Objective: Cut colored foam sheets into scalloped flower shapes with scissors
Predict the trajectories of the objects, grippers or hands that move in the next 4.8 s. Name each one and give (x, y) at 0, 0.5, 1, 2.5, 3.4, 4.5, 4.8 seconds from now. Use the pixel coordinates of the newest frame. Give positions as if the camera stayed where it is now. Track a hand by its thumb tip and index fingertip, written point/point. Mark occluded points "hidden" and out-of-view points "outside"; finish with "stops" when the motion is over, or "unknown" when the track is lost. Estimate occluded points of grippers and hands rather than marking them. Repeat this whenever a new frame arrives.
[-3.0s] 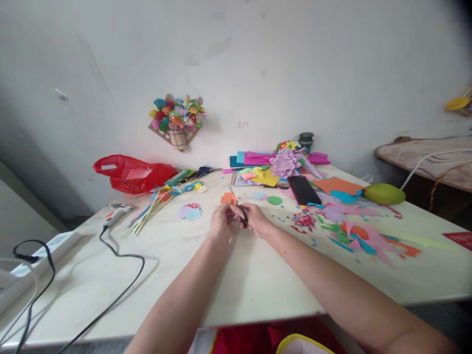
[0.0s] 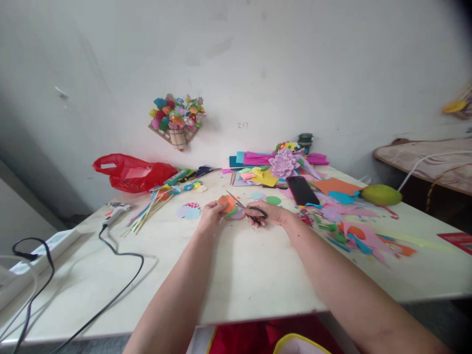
orange foam flower cutout: (228, 204) (229, 203) (228, 204) (229, 206) (234, 209) (237, 211) (239, 215)
left hand: (229, 204)/(227, 202) (231, 204)/(228, 203) (230, 204)/(229, 202) (230, 206)/(230, 203) (232, 208)/(228, 211) (235, 210)/(231, 213) (239, 214)/(234, 216)
right hand: (244, 214)/(249, 219) (245, 215)/(251, 219) (244, 215)/(252, 219) (245, 217)/(251, 220) (243, 214)/(246, 217) (242, 212)/(245, 209) (245, 211)/(244, 202)

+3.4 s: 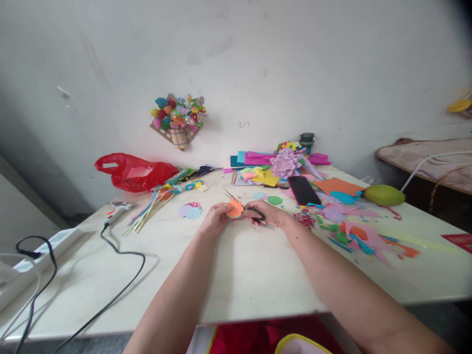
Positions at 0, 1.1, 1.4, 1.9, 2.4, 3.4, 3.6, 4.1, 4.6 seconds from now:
orange foam flower cutout: (235, 208) (238, 210) (240, 215) (238, 210) (239, 213) (223, 201) (222, 202) (227, 207) (229, 208)
black-handled scissors: (246, 208) (250, 202) (251, 202) (248, 203) (248, 200) (254, 208) (261, 207) (259, 215) (255, 215)
left hand: (233, 208)/(229, 210) (236, 210)/(232, 212) (240, 214)/(235, 216) (238, 210)/(235, 212) (239, 212)/(238, 213) (224, 202)/(219, 201) (223, 202)/(218, 202) (228, 206)/(228, 204) (229, 207)/(230, 205)
right hand: (244, 214)/(247, 217) (243, 212)/(246, 209) (246, 211)/(245, 202) (243, 213)/(242, 203) (241, 208)/(243, 200) (254, 214)/(259, 218) (260, 214)/(262, 216) (258, 225)/(257, 223) (254, 227)/(254, 224)

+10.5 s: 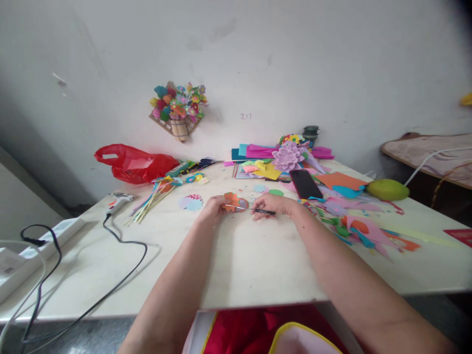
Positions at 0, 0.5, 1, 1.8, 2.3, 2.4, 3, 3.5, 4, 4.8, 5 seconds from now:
orange foam flower cutout: (231, 202) (230, 201) (223, 195) (228, 197) stops
left hand: (231, 202)/(233, 201) (231, 201)/(232, 200) (223, 194)/(223, 192) (229, 197)/(228, 195) stops
right hand: (253, 221)/(253, 218) (252, 221)/(253, 218) (257, 216)/(261, 216) (247, 209)/(252, 211) (248, 209)/(250, 210) stops

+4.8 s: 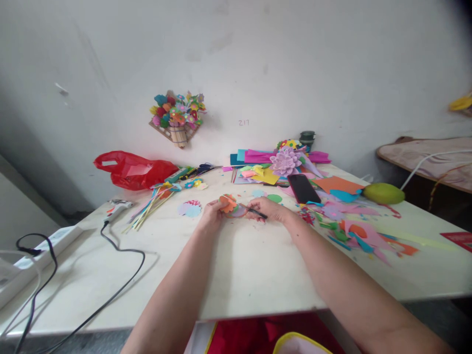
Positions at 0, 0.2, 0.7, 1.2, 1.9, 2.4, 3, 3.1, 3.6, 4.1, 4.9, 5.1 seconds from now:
orange foam flower cutout: (228, 204) (228, 204) (228, 203) (233, 202) stops
black-handled scissors: (249, 208) (249, 209) (248, 206) (245, 204) (244, 206) (244, 204) (253, 194) (254, 193) (247, 204) (246, 205) (246, 205) (248, 201)
left hand: (229, 203)/(231, 200) (229, 203)/(230, 200) (229, 202)/(230, 200) (232, 203)/(231, 201) (233, 203)/(232, 202) (232, 202)/(229, 202) (236, 206)/(231, 208) stops
right hand: (250, 214)/(246, 215) (249, 213)/(246, 215) (244, 213)/(246, 214) (241, 210)/(245, 212) (237, 211)/(242, 211) (237, 213)/(242, 211) (244, 200)/(248, 195) (245, 197)/(248, 194) (243, 208)/(247, 213) (241, 211)/(245, 213) (240, 212)/(244, 212) (242, 207)/(245, 208)

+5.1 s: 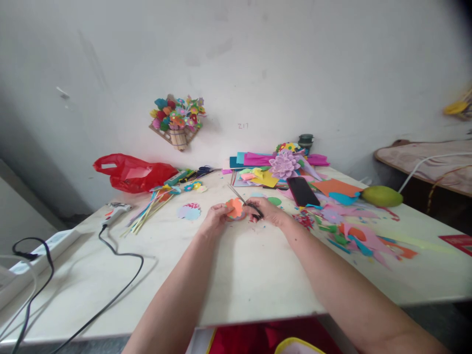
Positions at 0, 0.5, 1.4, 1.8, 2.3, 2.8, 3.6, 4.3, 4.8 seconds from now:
right hand: (242, 210)/(245, 210) (244, 208)/(246, 198) (242, 208)/(245, 204) (244, 211)/(249, 218) (245, 215)/(250, 221) (248, 218)/(252, 220) (249, 220)/(251, 219) (241, 213)/(242, 202) (241, 211)/(243, 202)

